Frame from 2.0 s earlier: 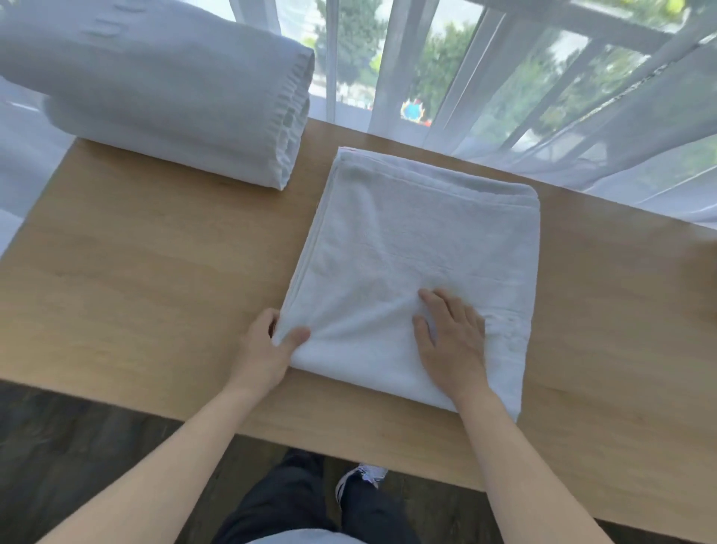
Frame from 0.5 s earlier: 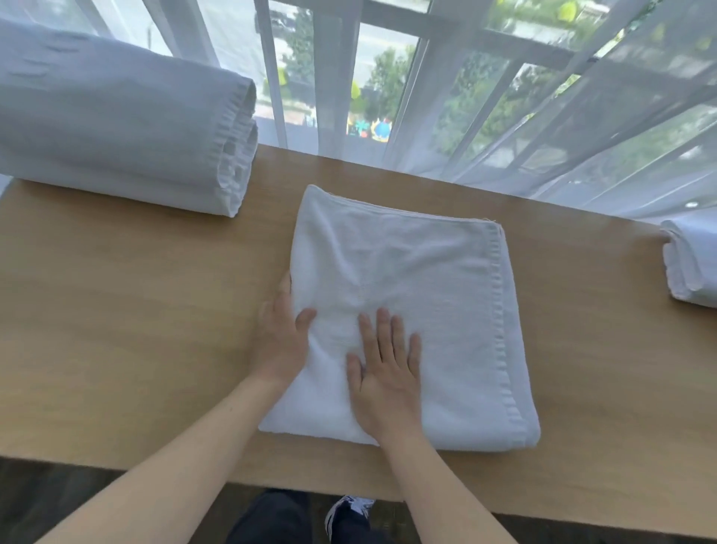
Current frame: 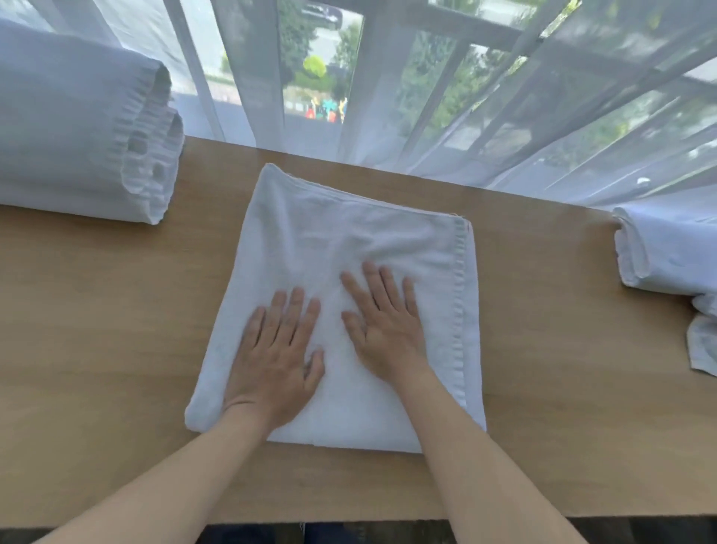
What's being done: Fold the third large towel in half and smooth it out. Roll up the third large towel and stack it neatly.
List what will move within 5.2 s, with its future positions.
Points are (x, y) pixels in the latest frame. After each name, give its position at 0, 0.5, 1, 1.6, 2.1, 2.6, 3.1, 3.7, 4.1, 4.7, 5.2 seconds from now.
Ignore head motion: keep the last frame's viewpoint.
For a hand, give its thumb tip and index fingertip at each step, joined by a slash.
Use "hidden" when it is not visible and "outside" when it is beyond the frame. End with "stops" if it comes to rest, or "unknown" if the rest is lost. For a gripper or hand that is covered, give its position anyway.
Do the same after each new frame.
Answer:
large white bath towel: (350, 314) (347, 308) (355, 309) (354, 309) (355, 309) (357, 309) (353, 310) (361, 308) (382, 288) (380, 240) (379, 235)
left hand: (315, 351)/(308, 300) (312, 345)/(309, 298) (313, 345)/(311, 298) (316, 345)/(321, 302) (340, 215)/(332, 180) (297, 373)/(300, 323) (281, 419)/(289, 366) (223, 411)/(245, 364) (272, 264)/(266, 239) (292, 140)/(265, 163) (346, 166)/(335, 158)
right hand: (350, 312)/(351, 272) (373, 267)/(387, 233) (367, 320)/(387, 285) (348, 356)/(376, 319) (349, 360)/(376, 318) (355, 361)/(377, 319) (349, 360)/(372, 319) (401, 428)/(398, 384) (442, 329)/(444, 333) (422, 200)/(446, 214) (432, 186)/(447, 205)

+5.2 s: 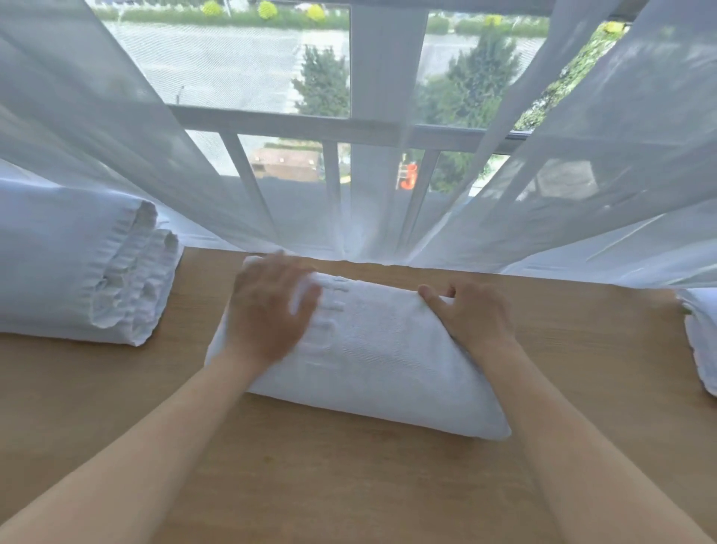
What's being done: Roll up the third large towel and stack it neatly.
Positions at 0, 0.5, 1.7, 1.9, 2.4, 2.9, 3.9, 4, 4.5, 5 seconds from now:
large white bath towel: (364, 348) (356, 348) (364, 347) (355, 344) (354, 344) (356, 344) (213, 384) (101, 377) outside outside
left hand: (316, 283)/(312, 268) (333, 307)/(336, 270) (316, 304)/(308, 266) (314, 307)/(308, 267) (324, 315)/(317, 272) (312, 301)/(294, 262) (20, 321)/(91, 331) outside outside outside
right hand: (427, 285)/(449, 301) (375, 331)/(393, 291) (471, 300)/(489, 300) (484, 291)/(480, 284) (378, 325)/(384, 290) (439, 305)/(455, 285) (353, 345)/(375, 332) (265, 334)/(295, 321) outside/(69, 180) (28, 149)/(112, 202)

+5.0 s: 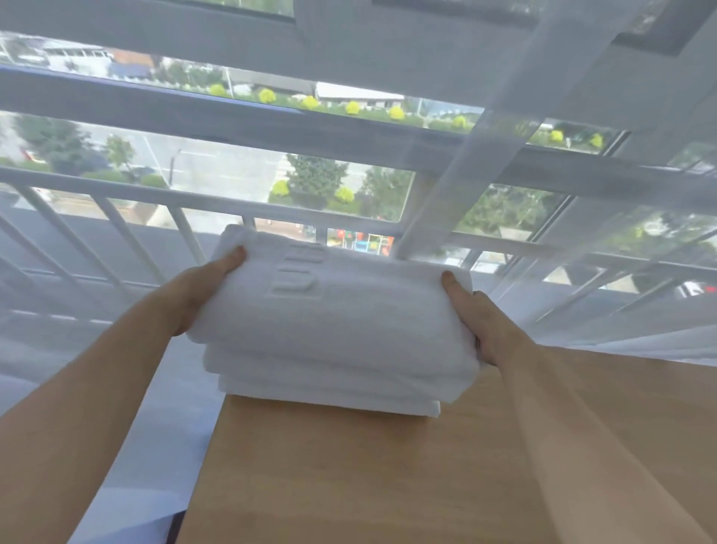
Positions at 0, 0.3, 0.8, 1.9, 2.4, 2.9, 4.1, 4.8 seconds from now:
large white bath towel: (338, 308) (336, 309) (333, 311) (303, 300) (283, 292) (307, 305) (336, 307) (305, 267)
left hand: (245, 241)/(245, 282) (243, 249)/(237, 282) (240, 262)/(237, 296) (451, 350)/(460, 303) (454, 321)/(452, 278) (470, 361)/(459, 321) (341, 291)/(329, 252) (508, 407)/(482, 345)
right hand: (443, 269)/(444, 301) (445, 290)/(443, 320) (451, 292)/(446, 315) (503, 350)/(440, 371) (490, 302)/(430, 292) (485, 276)/(459, 286) (359, 292)/(369, 263) (516, 385)/(519, 346)

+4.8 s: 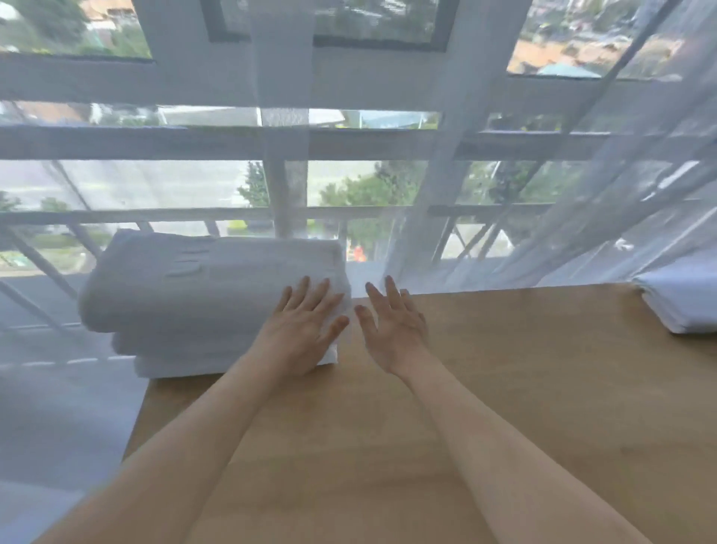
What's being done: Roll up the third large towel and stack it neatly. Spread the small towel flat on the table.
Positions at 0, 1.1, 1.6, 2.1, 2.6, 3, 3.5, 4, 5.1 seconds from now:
small white hand towel: hidden outside outside outside outside outside (579, 450) (538, 433) (496, 425)
left hand: (344, 317)/(338, 284) outside outside outside outside outside (565, 472)/(531, 443) (482, 424)/(482, 444) (373, 384)/(379, 387)
right hand: (359, 305)/(368, 280) outside outside outside outside outside (639, 413)/(624, 382) (510, 418)/(496, 389) (445, 405)/(447, 378)

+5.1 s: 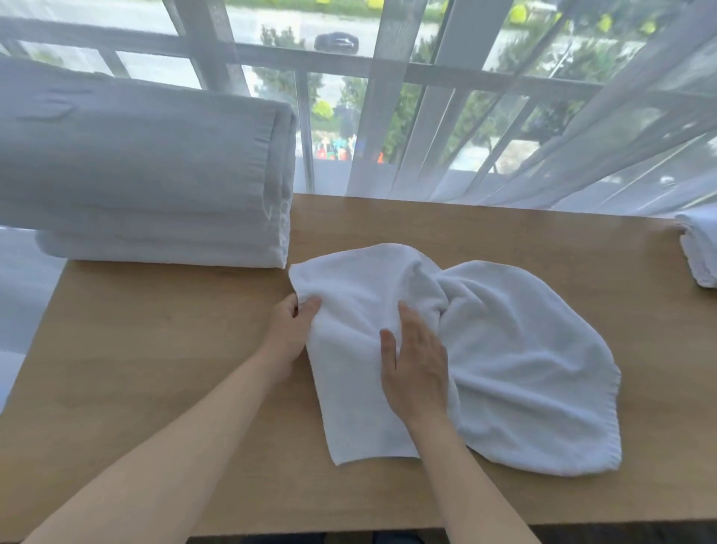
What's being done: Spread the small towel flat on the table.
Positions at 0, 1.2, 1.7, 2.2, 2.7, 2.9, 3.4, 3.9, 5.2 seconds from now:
small white hand towel: (448, 359) (443, 349) (444, 352) (456, 337) (453, 341) (451, 343) (453, 339) (515, 345) (502, 343)
left hand: (316, 296)/(323, 300) (308, 386)/(289, 375) (391, 405)/(386, 362) (446, 413)/(436, 368) (505, 415)/(491, 369) (525, 405)/(512, 362) (603, 392)/(595, 351) (648, 369)/(624, 333) (632, 347)/(611, 311)
right hand: (389, 331)/(403, 301) (414, 366)/(441, 331) (445, 384)/(465, 345) (531, 368)/(534, 332) (582, 388)/(606, 357) (571, 382)/(589, 347) (654, 379)/(686, 361) (669, 383)/(663, 377) (647, 253)/(626, 248)

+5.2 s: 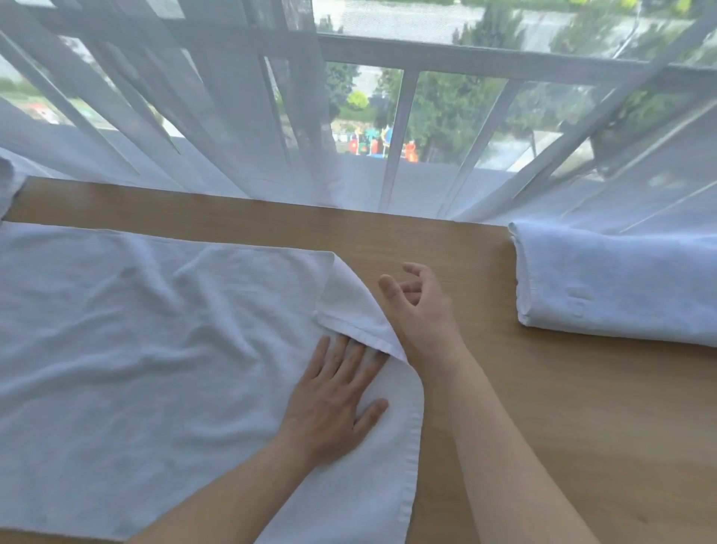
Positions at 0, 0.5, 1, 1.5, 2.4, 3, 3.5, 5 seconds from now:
small white hand towel: (202, 376) (226, 373) (213, 372) (189, 372) (192, 362) (217, 356) (208, 362) (197, 382)
left hand: (382, 397)/(378, 346) (415, 373)/(409, 344) (332, 361)/(325, 312) (282, 368)/(274, 319) (269, 370)/(267, 318) (267, 369)/(267, 317) (265, 370)/(266, 317) (135, 407)/(152, 359)
right hand: (385, 274)/(403, 264) (453, 325)/(446, 325) (462, 314)/(470, 309) (356, 342)/(378, 306) (399, 320)/(429, 295) (317, 311)/(333, 272) (309, 375)/(318, 330) (166, 402)/(198, 358)

